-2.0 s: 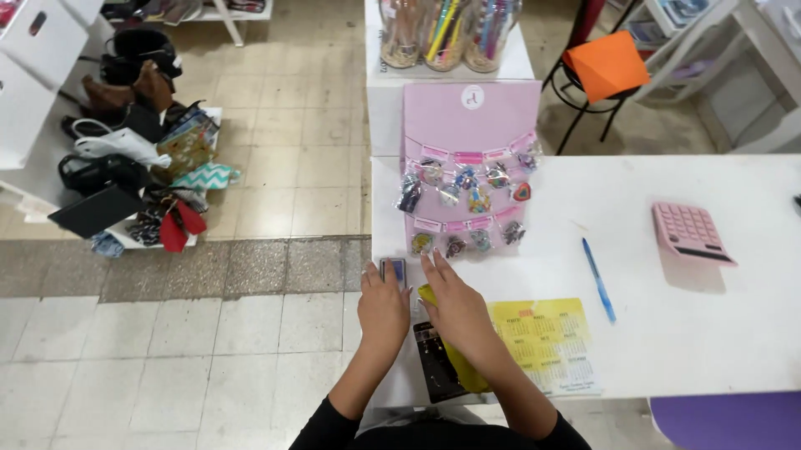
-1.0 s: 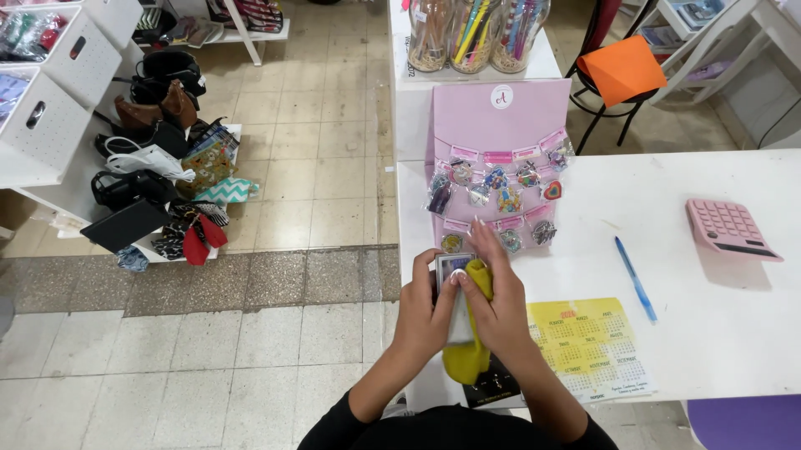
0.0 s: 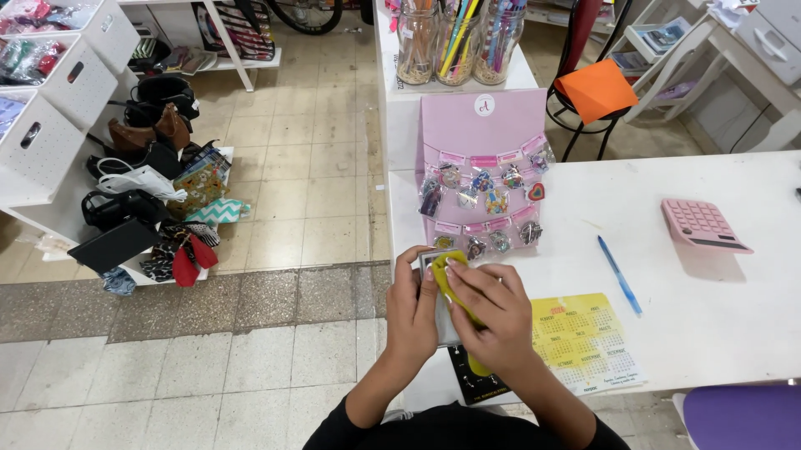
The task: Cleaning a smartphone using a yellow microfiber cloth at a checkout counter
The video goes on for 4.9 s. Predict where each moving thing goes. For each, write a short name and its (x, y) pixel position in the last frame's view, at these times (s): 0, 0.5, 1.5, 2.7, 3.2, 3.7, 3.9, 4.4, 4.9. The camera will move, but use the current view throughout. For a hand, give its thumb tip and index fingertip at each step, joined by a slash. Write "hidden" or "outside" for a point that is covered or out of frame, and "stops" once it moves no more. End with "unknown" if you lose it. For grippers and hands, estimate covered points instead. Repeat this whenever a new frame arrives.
silver and black smartphone: (444, 304) (467, 315) (455, 297) (468, 315) (449, 285) (448, 289) (456, 289) (457, 315) (464, 328)
yellow microfiber cloth: (459, 294) (491, 309) (475, 322) (484, 312) (454, 330) (444, 327) (446, 332) (472, 320) (484, 320)
left hand: (430, 271)/(431, 252) (462, 288)/(463, 263) (434, 280)/(434, 237) (471, 295)/(497, 240) (438, 270)/(465, 220) (426, 268)/(463, 220) (445, 272)/(464, 224) (446, 294)/(476, 233) (460, 302)/(475, 253)
right hand: (452, 293)/(446, 275) (481, 281)/(487, 256) (477, 303)/(482, 254) (494, 301)/(497, 273) (463, 330)/(450, 296) (443, 362)/(440, 314) (460, 348)/(439, 322) (466, 320)/(471, 284) (480, 308)/(472, 278)

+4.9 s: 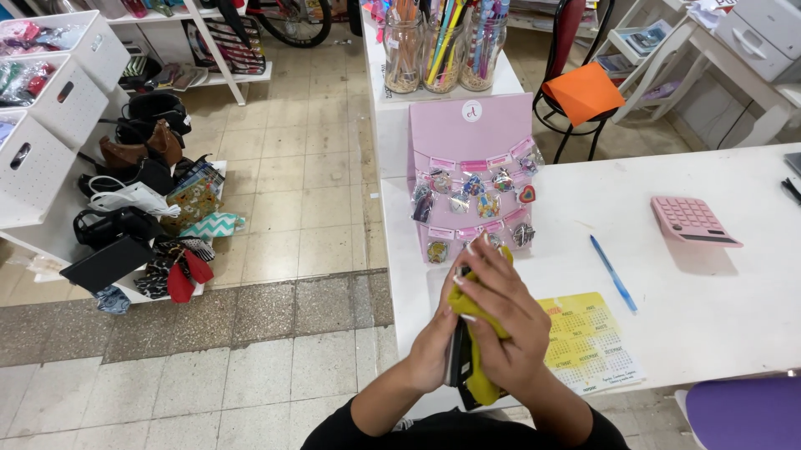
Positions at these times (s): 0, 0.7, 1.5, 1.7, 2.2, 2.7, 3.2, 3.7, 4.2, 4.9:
silver and black smartphone: (458, 333) (455, 329) (456, 329) (461, 331) (448, 327) (445, 331) (420, 336) (467, 306) (471, 300) (460, 285)
yellow microfiber cloth: (476, 323) (475, 327) (473, 332) (483, 323) (462, 332) (459, 332) (436, 345) (500, 340) (525, 310) (484, 295)
left hand: (452, 306)/(466, 257) (456, 300)/(473, 258) (457, 308)/(479, 258) (459, 313)/(487, 252) (432, 298)/(478, 247) (429, 307)/(459, 245) (383, 305)/(413, 266) (432, 291)/(426, 288) (424, 287)/(465, 276) (444, 307)/(455, 265)
right hand: (471, 311)/(462, 282) (478, 308)/(467, 276) (486, 311)/(474, 274) (499, 296)/(498, 256) (471, 329)/(459, 295) (462, 340)/(456, 303) (423, 418)/(432, 330) (514, 308)/(524, 285) (541, 285)/(550, 268) (479, 292)/(484, 262)

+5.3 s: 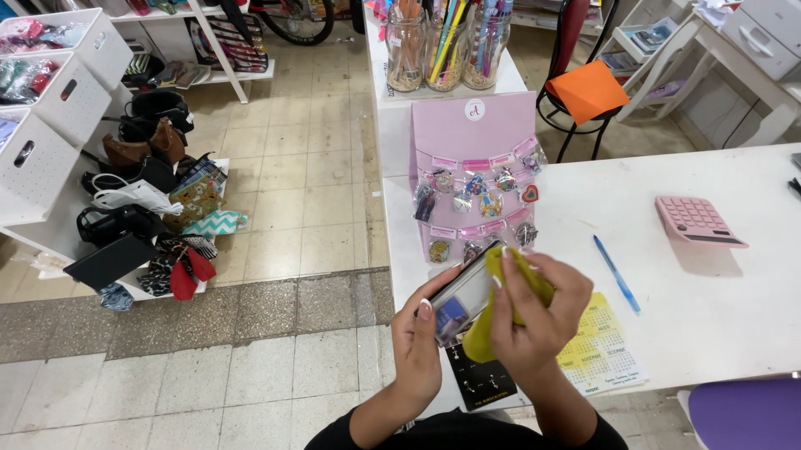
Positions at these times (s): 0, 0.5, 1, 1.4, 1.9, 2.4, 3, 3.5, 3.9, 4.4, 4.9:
silver and black smartphone: (464, 292) (456, 275) (456, 276) (457, 299) (456, 296) (459, 285) (460, 305) (456, 293) (465, 294) (462, 323) (461, 325)
yellow microfiber cloth: (499, 304) (453, 322) (443, 318) (485, 308) (475, 312) (468, 311) (481, 314) (469, 313) (488, 304) (492, 315) (488, 321)
left hand: (428, 303)/(454, 274) (412, 299)/(435, 262) (420, 305)/(435, 260) (427, 312)/(452, 273) (420, 313)/(445, 273) (416, 312)/(439, 269) (422, 323)/(451, 281) (430, 329)/(439, 275) (440, 335)/(451, 275) (447, 361)/(458, 293) (446, 368)/(459, 302)
right hand: (500, 277)/(510, 254) (467, 304)/(456, 284) (450, 329)/(438, 310) (481, 297)/(486, 267) (487, 297)/(478, 276) (470, 308)/(463, 292) (493, 294)/(488, 278) (479, 315)/(467, 292) (464, 353)/(451, 330) (507, 299)/(502, 282) (501, 312)/(494, 292)

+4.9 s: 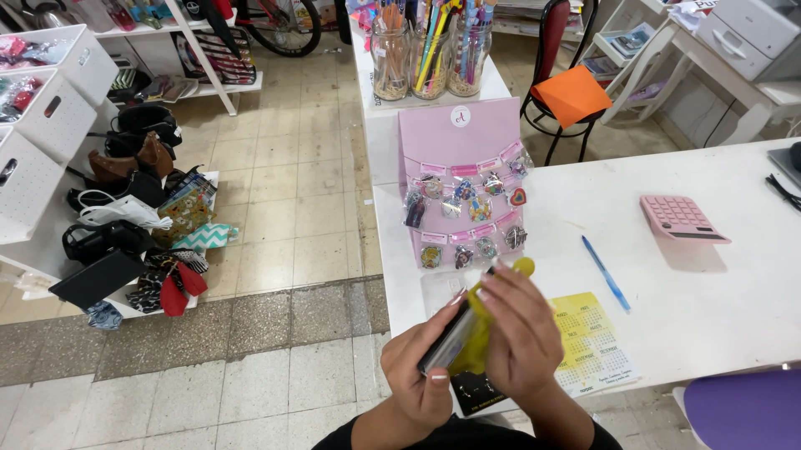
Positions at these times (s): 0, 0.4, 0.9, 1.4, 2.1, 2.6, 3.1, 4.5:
silver and black smartphone: (453, 330) (458, 312) (460, 302) (459, 308) (455, 294) (452, 273) (453, 280) (468, 307)
yellow microfiber cloth: (479, 325) (489, 297) (491, 298) (489, 304) (485, 298) (476, 294) (478, 293) (484, 314)
left hand: (440, 374)/(451, 308) (455, 359)/(447, 292) (449, 342)/(449, 280) (439, 353)/(439, 285) (417, 338)/(420, 275) (404, 291)/(419, 255) (431, 301)/(431, 261) (442, 311)/(457, 272)
right hand: (492, 316)/(485, 296) (469, 342)/(456, 323) (461, 346)/(449, 326) (455, 362)/(446, 340) (443, 352)/(429, 335) (438, 344)/(415, 327) (457, 325)/(437, 305) (459, 364)/(447, 344)

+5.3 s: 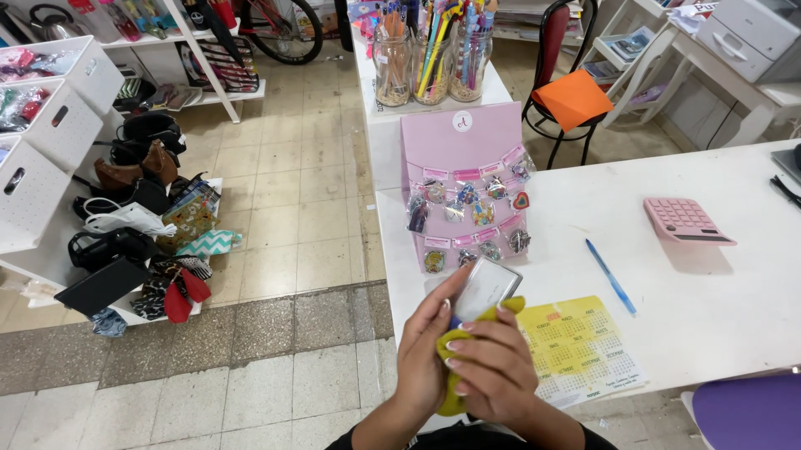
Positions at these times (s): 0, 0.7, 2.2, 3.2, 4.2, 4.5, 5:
silver and black smartphone: (476, 310) (477, 323) (468, 338) (455, 326) (453, 305) (457, 316) (440, 297)
yellow microfiber cloth: (463, 344) (501, 310) (488, 320) (466, 338) (467, 327) (478, 335) (463, 311)
left hand: (449, 306)/(463, 272) (473, 328)/(484, 283) (467, 360)/(489, 294) (458, 346)/(476, 294) (420, 343)/(450, 271) (430, 343)/(467, 284) (405, 331)/(424, 270)
right hand: (463, 389)/(451, 363) (512, 342)/(498, 319) (495, 346)/(480, 317) (477, 338)/(464, 307) (453, 369)/(444, 336) (481, 335)/(466, 314) (456, 363)/(426, 352)

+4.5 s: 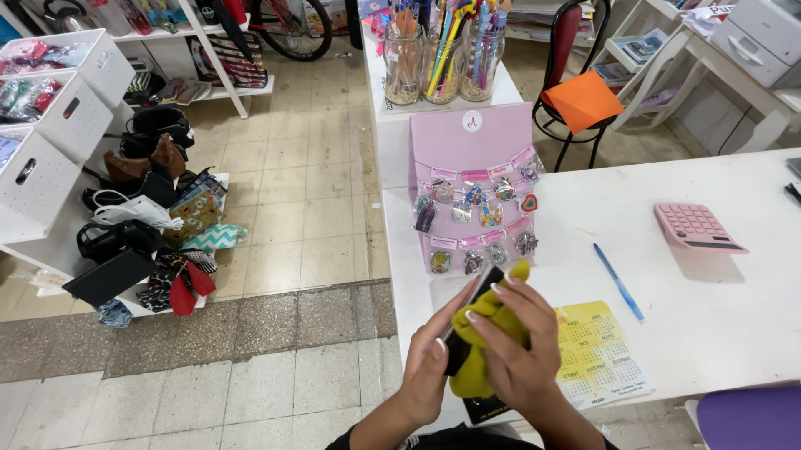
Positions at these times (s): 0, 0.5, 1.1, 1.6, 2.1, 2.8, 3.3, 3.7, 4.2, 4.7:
silver and black smartphone: (466, 318) (448, 298) (466, 319) (473, 333) (474, 331) (470, 317) (465, 314) (457, 307) (463, 308) (465, 322)
yellow microfiber cloth: (486, 337) (471, 313) (484, 329) (502, 335) (504, 342) (490, 335) (496, 333) (464, 350) (500, 320) (497, 334)
left hand: (438, 345)/(476, 285) (412, 332)/(432, 269) (429, 343)/(459, 286) (459, 345)/(479, 302) (486, 341)/(483, 292) (459, 321)/(463, 280) (444, 316)/(450, 280) (421, 304)/(441, 275) (435, 305)/(454, 281) (450, 309)/(464, 286)
right hand: (489, 337)/(474, 316) (462, 365)/(432, 353) (457, 381)/(461, 342) (519, 322)/(522, 300) (524, 302)/(522, 272) (513, 292)/(505, 259) (519, 282)/(508, 254) (474, 376)/(461, 347) (467, 374)/(436, 351) (487, 329)/(468, 313)

